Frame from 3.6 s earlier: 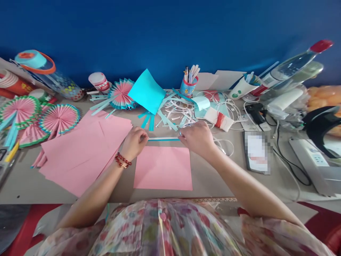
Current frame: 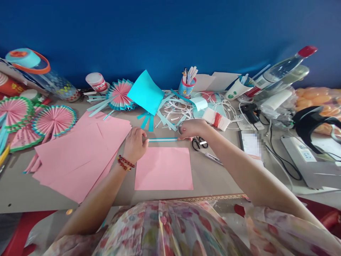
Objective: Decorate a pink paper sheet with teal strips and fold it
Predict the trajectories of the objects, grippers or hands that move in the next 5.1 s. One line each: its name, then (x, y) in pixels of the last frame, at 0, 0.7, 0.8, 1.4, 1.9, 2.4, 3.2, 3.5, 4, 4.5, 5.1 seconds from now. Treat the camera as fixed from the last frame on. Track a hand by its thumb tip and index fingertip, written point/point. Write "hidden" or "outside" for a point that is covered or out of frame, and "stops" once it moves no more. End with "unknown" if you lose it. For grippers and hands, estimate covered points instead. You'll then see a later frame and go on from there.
teal paper strip: (163, 140) (163, 140) (167, 139) (166, 139) (166, 139) (164, 142) (169, 141) (156, 132) stops
teal paper strip: hidden hidden hidden (145, 125) (145, 125) (145, 125) (145, 125) (145, 125) (145, 125) (145, 125) (134, 119)
thin white tape roll: hidden (183, 129) (183, 129) (186, 129) (187, 130) (189, 134) (191, 138) (189, 142) (186, 148) (185, 147) (201, 142)
left hand: (145, 139)/(146, 138) (151, 150)/(155, 139) (161, 151)/(166, 141) (171, 153)/(180, 146) (176, 153)/(178, 146) (181, 157)/(181, 145) (171, 144)/(174, 140) (181, 151)/(177, 149) (176, 158)/(173, 161) (153, 140)/(152, 138) (124, 129)/(124, 130)

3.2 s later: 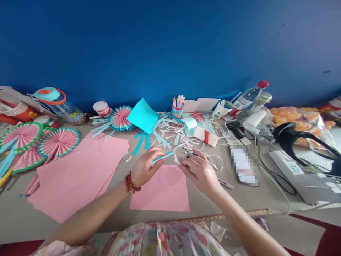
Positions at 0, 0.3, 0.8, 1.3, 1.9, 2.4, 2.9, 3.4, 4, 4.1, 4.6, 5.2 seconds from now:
teal paper strip: (162, 157) (149, 151) stops
teal paper strip: (139, 145) (139, 145) (139, 145) (139, 145) (132, 139) (169, 164) (163, 156) stops
thin white tape roll: (182, 154) (180, 158) (177, 164) (177, 163) (190, 158) (193, 156) (187, 158) (187, 157) (175, 161) stops
left hand: (164, 160)/(167, 157) (172, 166)/(168, 165) (168, 173)/(165, 177) (148, 157)/(148, 156) (123, 147)/(122, 149) (154, 163)/(156, 164) (152, 159)/(152, 161) (150, 168)/(158, 163) (167, 165)/(164, 168) (167, 166)/(164, 169) (165, 166)/(164, 166) (164, 165)/(163, 165)
right hand: (181, 165)/(182, 169) (178, 170)/(179, 173) (174, 176)/(178, 181) (173, 174)/(177, 177) (189, 167)/(192, 171) (192, 165)/(195, 169) (187, 167)/(190, 172) (186, 166)/(188, 170) (174, 172)/(176, 174) (173, 171)/(176, 174) (172, 171)/(175, 173) (172, 170)/(175, 171)

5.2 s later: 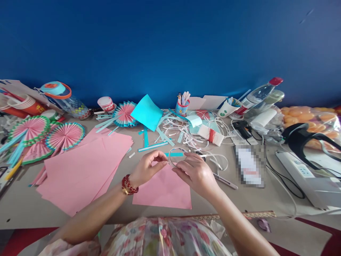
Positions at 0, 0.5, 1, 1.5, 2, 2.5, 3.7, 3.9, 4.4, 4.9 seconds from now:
teal paper strip: (172, 154) (172, 154) (172, 154) (172, 154) (172, 154) (172, 154) (172, 154) (172, 154) (172, 154) (163, 156)
thin white tape roll: (177, 157) (177, 158) (191, 151) (189, 150) hidden hidden hidden hidden hidden hidden
left hand: (167, 162)/(167, 162) (163, 159)/(161, 161) (152, 151)/(151, 154) (150, 151)/(149, 154) stops
right hand: (175, 168)/(178, 169) (175, 166)/(179, 168) (188, 151)/(193, 155) (187, 152)/(192, 156) stops

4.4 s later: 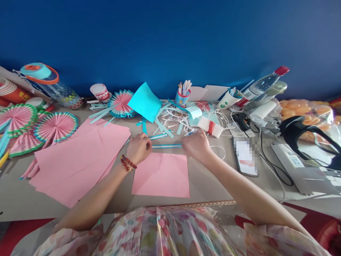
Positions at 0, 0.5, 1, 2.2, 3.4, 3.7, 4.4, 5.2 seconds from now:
teal paper strip: (167, 146) (166, 147) (167, 148) (180, 146) (173, 147) (170, 148) (149, 149) (147, 149)
left hand: (148, 145)/(149, 147) (149, 145)/(148, 147) (148, 144)/(153, 144) (172, 149)/(181, 148) (170, 151)/(172, 148) (160, 154)/(165, 151) (144, 147)/(146, 146) (146, 153)/(147, 150)
right hand: (188, 142)/(188, 147) (188, 142)/(189, 147) (187, 143)/(189, 146) (189, 145)/(190, 145) (196, 135)/(193, 134) (180, 145)/(175, 139) (161, 146)/(157, 142) (155, 151)/(154, 149)

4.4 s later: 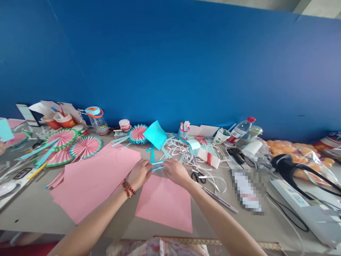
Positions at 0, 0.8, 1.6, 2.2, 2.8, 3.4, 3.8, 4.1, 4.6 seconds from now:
teal paper strip: (158, 169) (154, 166) (158, 166) (167, 165) (164, 171) (166, 172) stops
left hand: (152, 170)/(154, 169) (153, 175)/(154, 172) (152, 163)/(149, 166) (159, 164)/(156, 168) (163, 171)/(165, 173) (162, 174)/(162, 176) (162, 174)/(161, 178) stops
right hand: (166, 171)/(163, 167) (161, 174)/(160, 173) (168, 169)/(165, 168) (181, 162)/(177, 161) (167, 172)/(165, 173) (168, 172)/(167, 172) (166, 174)/(165, 175) stops

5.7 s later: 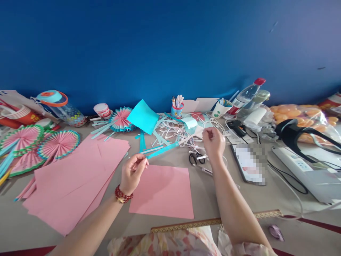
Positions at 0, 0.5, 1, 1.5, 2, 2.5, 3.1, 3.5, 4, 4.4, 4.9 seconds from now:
teal paper strip: (162, 150) (153, 155) (153, 155) (155, 158) (154, 162) (154, 162) (154, 162) (154, 161) (153, 154) (154, 166) (157, 174)
white tape backing strip: (191, 137) (203, 134) hidden hidden hidden hidden hidden hidden hidden hidden hidden
left hand: (145, 160)/(146, 162) (142, 160)/(143, 162) (141, 161)/(142, 163) (144, 163)/(145, 165) (146, 163)/(147, 165) (146, 162)/(146, 157) (146, 160)/(147, 161) (147, 160)/(147, 162) (139, 153)/(138, 156) (133, 164)/(132, 168) (138, 171)/(137, 174)
right hand: (205, 132)/(203, 133) (211, 131)/(209, 131) (214, 129)/(218, 123) (164, 163)/(162, 148) (163, 161)/(161, 162) (162, 163)/(162, 163) (161, 165)/(162, 164) (161, 165)/(162, 164) (164, 160)/(161, 152) (175, 165)/(177, 169) (177, 173)/(179, 179)

